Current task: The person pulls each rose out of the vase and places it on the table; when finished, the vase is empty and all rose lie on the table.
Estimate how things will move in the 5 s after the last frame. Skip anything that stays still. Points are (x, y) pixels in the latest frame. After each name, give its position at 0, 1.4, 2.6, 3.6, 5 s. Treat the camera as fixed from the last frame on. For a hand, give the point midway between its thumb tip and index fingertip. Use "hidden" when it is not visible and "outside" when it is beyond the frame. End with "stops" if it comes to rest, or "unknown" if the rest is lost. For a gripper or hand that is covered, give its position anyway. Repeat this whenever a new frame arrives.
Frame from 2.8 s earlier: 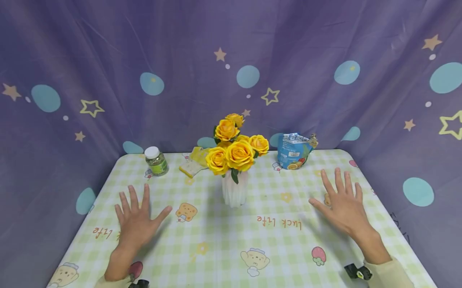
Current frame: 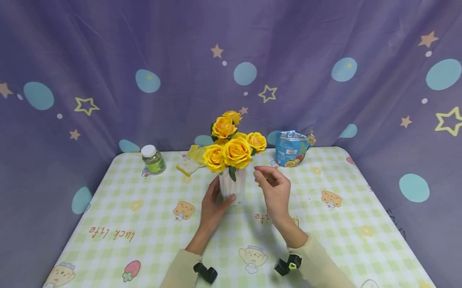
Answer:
yellow rose with leafy stem: (256, 142) (257, 142) (263, 130) (255, 138) (255, 137)
right hand: (251, 170) (242, 160) (250, 151) (249, 155) (237, 166)

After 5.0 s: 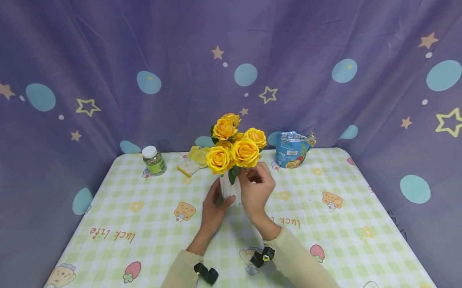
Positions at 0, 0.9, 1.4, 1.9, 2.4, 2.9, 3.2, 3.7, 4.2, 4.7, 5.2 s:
yellow rose with leafy stem: (246, 152) (275, 130) (302, 119) (325, 112) (356, 106) (370, 102) (343, 107) (307, 128) (290, 143) (278, 152) (265, 162)
right hand: (237, 167) (252, 150) (265, 141) (281, 135) (302, 127) (315, 128) (305, 136) (285, 154) (274, 168) (266, 177) (258, 186)

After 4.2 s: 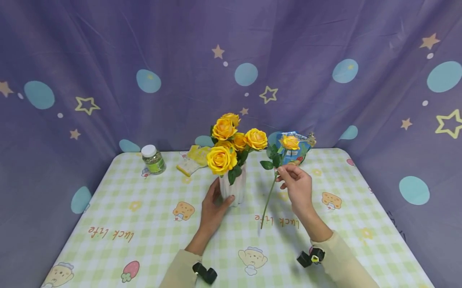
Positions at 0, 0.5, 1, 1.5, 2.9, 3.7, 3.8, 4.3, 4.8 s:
yellow rose with leafy stem: (289, 143) (278, 152) (264, 163) (253, 173) (254, 176) stops
right hand: (274, 168) (265, 177) (258, 186) (252, 195) (255, 196) (261, 177) (261, 176) (255, 166) (244, 159)

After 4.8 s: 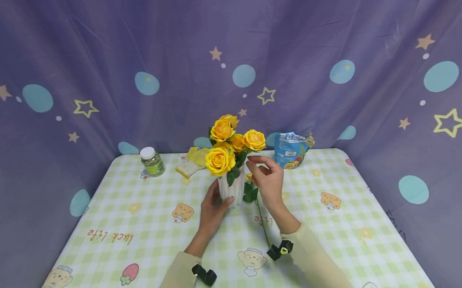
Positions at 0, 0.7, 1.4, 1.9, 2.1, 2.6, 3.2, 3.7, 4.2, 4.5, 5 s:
yellow rose with leafy stem: (253, 140) (254, 139) (258, 133) (267, 127) (268, 124) (283, 114) (304, 107) (334, 104) (362, 104) (358, 105) (315, 114)
right hand: (243, 160) (239, 158) (242, 153) (247, 148) (249, 146) (259, 137) (274, 131) (294, 128) (314, 124) (315, 127) (295, 141)

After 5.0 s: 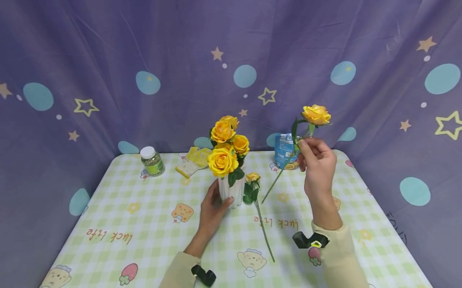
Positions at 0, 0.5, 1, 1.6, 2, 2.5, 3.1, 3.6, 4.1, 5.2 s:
yellow rose with leafy stem: (316, 115) (300, 129) (280, 146) (270, 165) (268, 172) stops
right hand: (296, 142) (287, 153) (275, 167) (270, 182) (269, 188) (267, 193) (267, 192) (273, 184) (278, 177) (281, 170)

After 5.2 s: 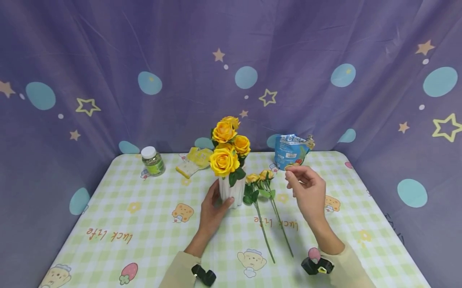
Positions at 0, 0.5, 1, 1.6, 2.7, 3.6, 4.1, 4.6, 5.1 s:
yellow rose with leafy stem: (224, 161) (224, 161) (224, 161) (224, 161) (223, 161) (232, 158) (245, 153) (266, 146) (290, 138)
right hand: (282, 170) (261, 178) (239, 178) (229, 173) (225, 168) (230, 164) (238, 161) (248, 154) (266, 145)

